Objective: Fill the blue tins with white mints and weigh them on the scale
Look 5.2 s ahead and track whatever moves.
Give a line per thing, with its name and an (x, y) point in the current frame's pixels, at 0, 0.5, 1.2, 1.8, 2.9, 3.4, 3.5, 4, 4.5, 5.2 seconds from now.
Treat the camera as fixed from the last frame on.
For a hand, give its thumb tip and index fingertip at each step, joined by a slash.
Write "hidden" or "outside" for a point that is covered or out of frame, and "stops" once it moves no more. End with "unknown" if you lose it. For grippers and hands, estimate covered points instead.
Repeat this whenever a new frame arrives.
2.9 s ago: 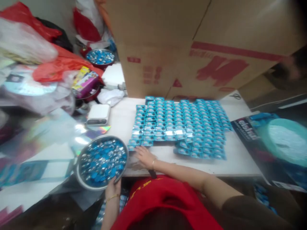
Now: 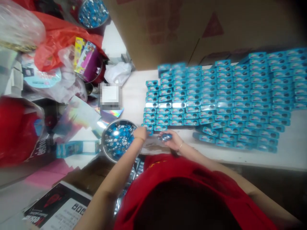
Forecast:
handful of blue and silver pieces: (165, 137) (163, 137) (166, 136) (165, 134) (163, 130) (166, 128) (166, 129) (165, 130) (166, 123) (165, 123)
left hand: (151, 133)/(146, 133) (156, 136)/(158, 134) (152, 126)/(150, 126) (150, 123)/(152, 121) (153, 118)/(153, 118) (154, 115)/(150, 116) (156, 116)/(154, 115) (165, 126)/(165, 124) (152, 109)/(151, 109) (164, 119)/(163, 119)
right hand: (165, 133)/(162, 133) (163, 131)/(162, 132) (164, 126)/(162, 134) (163, 122)/(161, 131) (162, 123)/(159, 128) (165, 117)/(163, 128) (166, 115)/(163, 129) (166, 113)/(158, 124) (167, 110)/(163, 122) (167, 107)/(159, 118)

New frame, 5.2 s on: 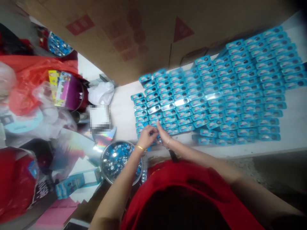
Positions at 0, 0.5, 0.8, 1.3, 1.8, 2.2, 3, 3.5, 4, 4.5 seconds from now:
handful of blue and silver pieces: (159, 138) (157, 132) (156, 133) (157, 133) (156, 128) (155, 128) (155, 122) (155, 120) (154, 119) (153, 114)
left hand: (157, 133)/(157, 134) (146, 119)/(142, 120) (146, 120)/(141, 119) (156, 131)/(157, 130) (141, 112)/(141, 113) (144, 112)/(139, 114) (142, 106)/(140, 106) (151, 113)/(150, 110) (141, 101)/(139, 102) (149, 109)/(148, 105)
right hand: (157, 121)/(152, 133) (155, 125)/(155, 128) (154, 126)/(154, 129) (156, 125)/(154, 125) (153, 118)/(153, 124) (153, 115)/(152, 125) (156, 111)/(151, 118) (158, 106)/(150, 111) (152, 114)/(151, 114) (154, 109)/(154, 109)

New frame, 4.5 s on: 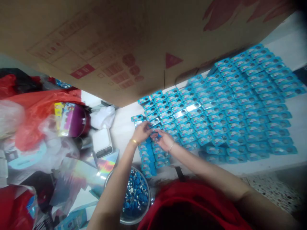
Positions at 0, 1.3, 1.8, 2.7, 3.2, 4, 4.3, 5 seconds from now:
left hand: (151, 130)/(150, 126) (140, 117)/(135, 114) (142, 115)/(143, 114) (142, 102)/(137, 101) (112, 225)/(113, 228) (138, 214)/(138, 212) (140, 216)/(143, 214) (126, 206)/(125, 199)
right hand: (156, 131)/(156, 130) (149, 127)/(152, 126) (148, 121)/(148, 119) (146, 141)/(146, 141) (132, 198)/(120, 188) (129, 194)/(127, 186) (124, 189)/(126, 184) (124, 191)/(125, 194)

